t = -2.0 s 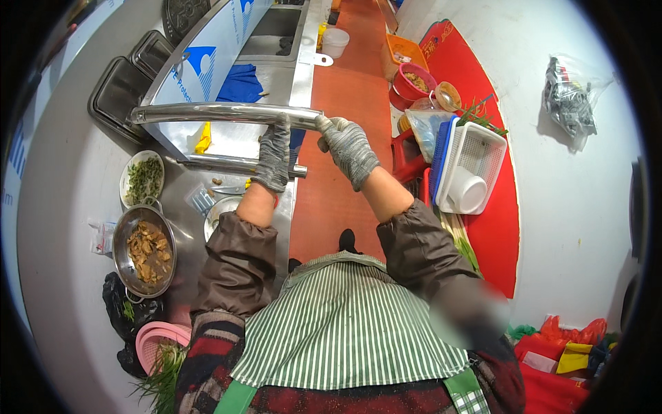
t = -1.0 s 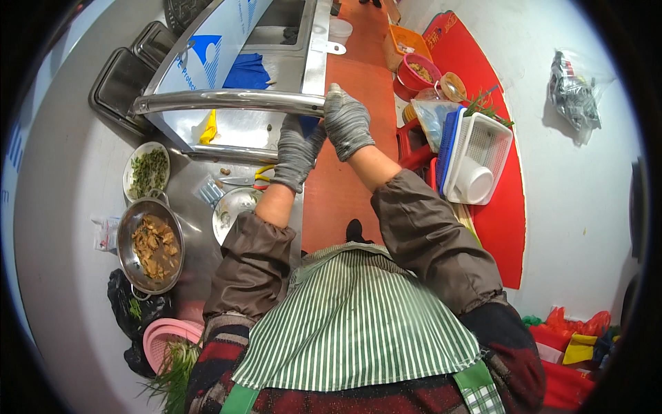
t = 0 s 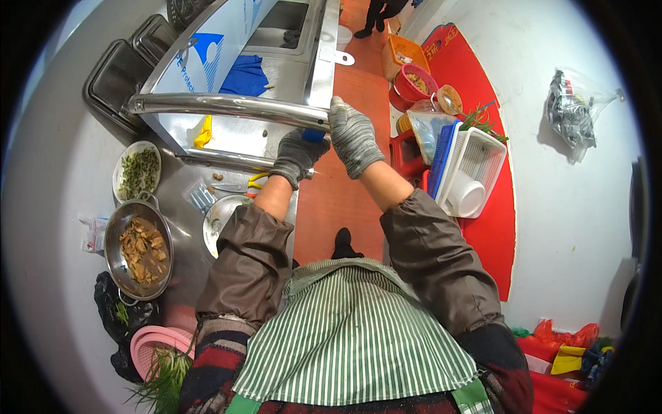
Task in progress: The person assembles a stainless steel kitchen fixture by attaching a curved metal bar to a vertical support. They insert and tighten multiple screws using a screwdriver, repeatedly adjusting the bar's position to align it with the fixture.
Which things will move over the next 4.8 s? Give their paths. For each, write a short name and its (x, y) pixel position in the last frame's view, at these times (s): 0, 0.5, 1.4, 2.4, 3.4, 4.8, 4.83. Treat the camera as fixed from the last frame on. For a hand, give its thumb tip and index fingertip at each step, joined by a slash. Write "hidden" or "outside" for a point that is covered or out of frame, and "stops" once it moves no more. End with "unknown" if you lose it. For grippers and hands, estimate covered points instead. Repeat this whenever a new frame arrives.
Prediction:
shiny steel tube bar: (232, 105) (230, 107) (230, 106) (241, 108) (234, 104) (271, 108) (271, 107)
steel shelf tray with mounting tab: (322, 58) (322, 58) (315, 56) (319, 58) (329, 67) (320, 72) (320, 72)
left hand: (327, 139)/(319, 137) (322, 145)/(316, 139) (316, 148)/(307, 139) (319, 149)/(308, 141) (330, 142)/(323, 130) (233, 238)/(217, 237) (233, 238)/(218, 236)
right hand: (331, 104)/(332, 115) (322, 110)/(326, 122) (319, 106)/(321, 123) (345, 89)/(338, 118) (331, 128)/(334, 113) (322, 121)/(320, 106) (322, 120)/(320, 106)

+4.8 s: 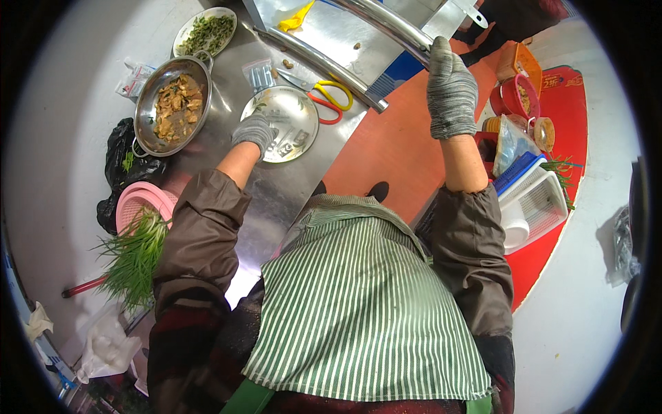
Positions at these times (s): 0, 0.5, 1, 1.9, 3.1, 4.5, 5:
shiny steel tube bar: (378, 14) outside outside (325, 0) outside outside outside
left hand: (275, 131)/(260, 123) (255, 106)/(253, 106) (256, 119)/(256, 117) (400, 74)/(417, 29) (403, 42)/(394, 43) (407, 31)/(422, 53) (406, 17)/(412, 37)
right hand: (427, 56)/(431, 43) (435, 60)/(433, 41) (417, 51)/(424, 70) (513, 23)/(497, 39) (443, 74)/(448, 58) (430, 60)/(434, 54) (440, 67)/(441, 64)

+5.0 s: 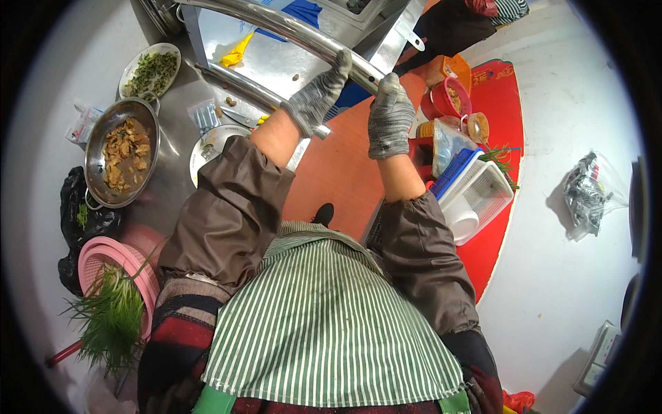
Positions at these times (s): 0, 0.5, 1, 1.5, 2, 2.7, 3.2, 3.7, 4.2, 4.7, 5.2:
shiny steel tube bar: (284, 26) (306, 36) (329, 46) (325, 42) (330, 48) (326, 44) (352, 63) (302, 38) stops
long silver bolt: hidden hidden hidden hidden hidden hidden (210, 158) (230, 185) (226, 188) (242, 169) (252, 167)
small metal hex key: hidden hidden hidden hidden hidden hidden hidden (249, 175) (238, 174) (251, 157) (261, 155)
left hand: (349, 51)/(352, 66) (354, 90)/(350, 70) (203, 178)/(200, 176) (211, 139)/(203, 139) (203, 167)/(203, 164) (223, 167)/(214, 158) (205, 160)/(199, 158) (222, 193)/(222, 189) (221, 199)/(222, 193) (232, 184)/(235, 176) (243, 174)/(243, 157)
right hand: (379, 91)/(380, 88) (387, 81)/(384, 79) (384, 80)/(384, 76) (383, 82)/(384, 76) (385, 82)/(388, 73) (383, 83)/(383, 74) (392, 90)/(383, 92) (257, 178)/(261, 174) (251, 176)/(252, 170) (255, 161)/(253, 162) (262, 163)/(257, 158)

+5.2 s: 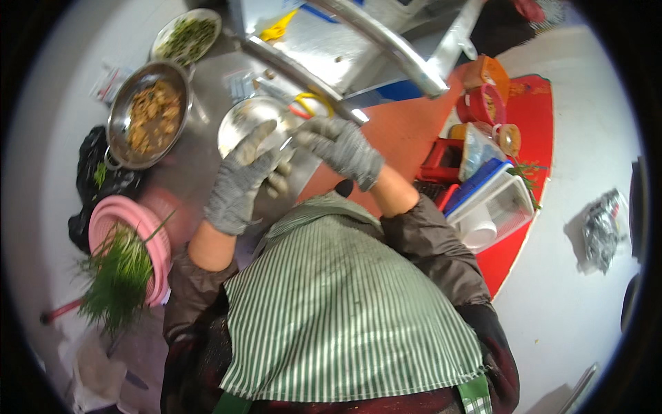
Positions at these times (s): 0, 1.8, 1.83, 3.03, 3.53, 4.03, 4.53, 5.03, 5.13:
shiny steel tube bar: (362, 21) (362, 21) (362, 21) (362, 21) (362, 21) (349, 16) (337, 11) (342, 16) (342, 19)
long silver bolt: (287, 143) (442, 115) (448, 112) (420, 98) (430, 93) (434, 82) hidden hidden hidden
small metal hex key: (297, 131) (450, 137) (456, 135) (426, 131) (432, 112) hidden hidden hidden hidden
left hand: (277, 149)/(278, 131) (404, 108)/(386, 84) (407, 103)/(387, 78) (399, 87)/(382, 77) (406, 80)/(391, 72) (423, 96)/(403, 82) (409, 82)/(405, 73) (407, 89)/(410, 82) (401, 67)/(406, 80)
right hand: (298, 140)/(292, 135) (442, 141)/(442, 133) (452, 138)/(452, 130) (412, 121)/(418, 117) (423, 112)/(425, 111) (436, 85)/(432, 88) (416, 91)/(414, 95) (423, 93)/(421, 94) (420, 96)/(420, 95)

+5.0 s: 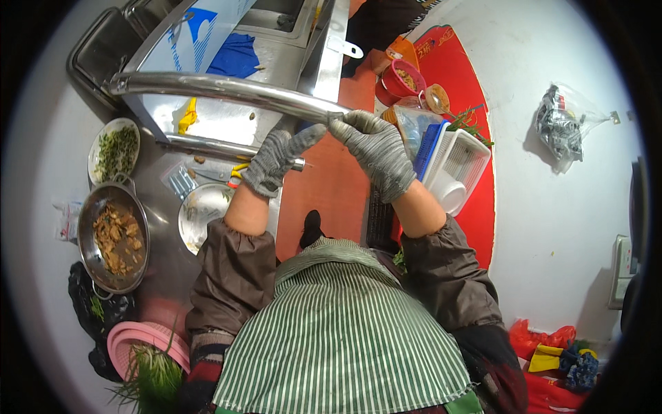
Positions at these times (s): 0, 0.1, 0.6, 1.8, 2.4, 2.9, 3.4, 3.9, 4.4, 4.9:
shiny steel tube bar: (234, 90) (233, 92) (224, 125) (227, 100) (232, 88) stops
long silver bolt: hidden hidden (309, 128) (316, 115) (327, 115) (322, 115) (324, 114) (324, 114) (323, 115) hidden
small metal hex key: hidden hidden (319, 134) hidden (350, 123) (338, 120) (344, 127) (340, 121) (342, 122) hidden
left hand: (318, 126)/(319, 114) (304, 110)/(315, 114) (282, 117)/(295, 132) (306, 127)/(308, 112) (310, 107)/(319, 109) (304, 101)/(313, 111) (301, 98)/(313, 110) (303, 99)/(315, 112) (300, 98)/(312, 111) (311, 109)/(315, 112)
right hand: (332, 124)/(332, 123) (331, 128)/(332, 125) (322, 141)/(330, 136) (332, 130)/(337, 121) (344, 127)/(347, 117) (328, 124)/(339, 119) (338, 129)/(340, 121) (331, 123)/(343, 123) (327, 121)/(340, 117) (326, 124)/(344, 111)

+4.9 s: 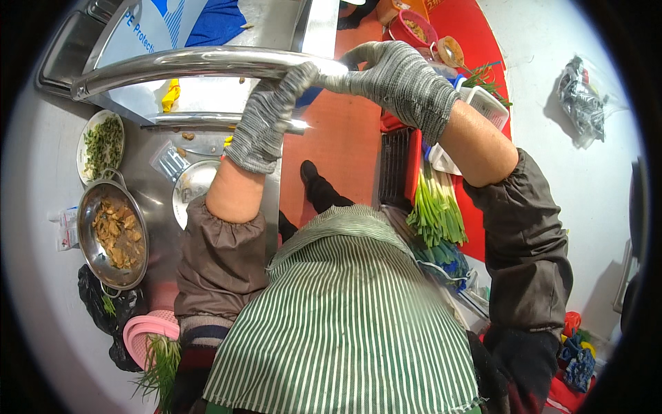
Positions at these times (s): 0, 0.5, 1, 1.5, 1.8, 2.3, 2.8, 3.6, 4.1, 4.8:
shiny steel tube bar: (207, 61) (210, 65) (220, 78) (230, 126) (219, 161) (244, 203) (278, 167) (262, 100) (312, 79) (275, 75)
steel shelf tray with mounting tab: (318, 23) (318, 23) (318, 23) (300, 27) (298, 39) (312, 46) (308, 46) (306, 28) stops
left hand: (302, 69)/(309, 70) (305, 80)/(311, 70) (311, 102)/(302, 88) (310, 117)/(310, 102) (310, 113)/(315, 87) (308, 122)/(319, 100) (297, 108)/(318, 94) (311, 151)/(277, 138) (299, 127)/(264, 119) (295, 123)/(280, 128)
right hand: (321, 87)/(345, 68) (321, 86)/(344, 73) (327, 107)/(333, 81) (347, 132)/(338, 94) (352, 147)/(333, 106) (394, 183)/(348, 139) (385, 171)/(346, 132) (345, 105)/(338, 82) (337, 98)/(307, 77) (290, 85)/(301, 90)

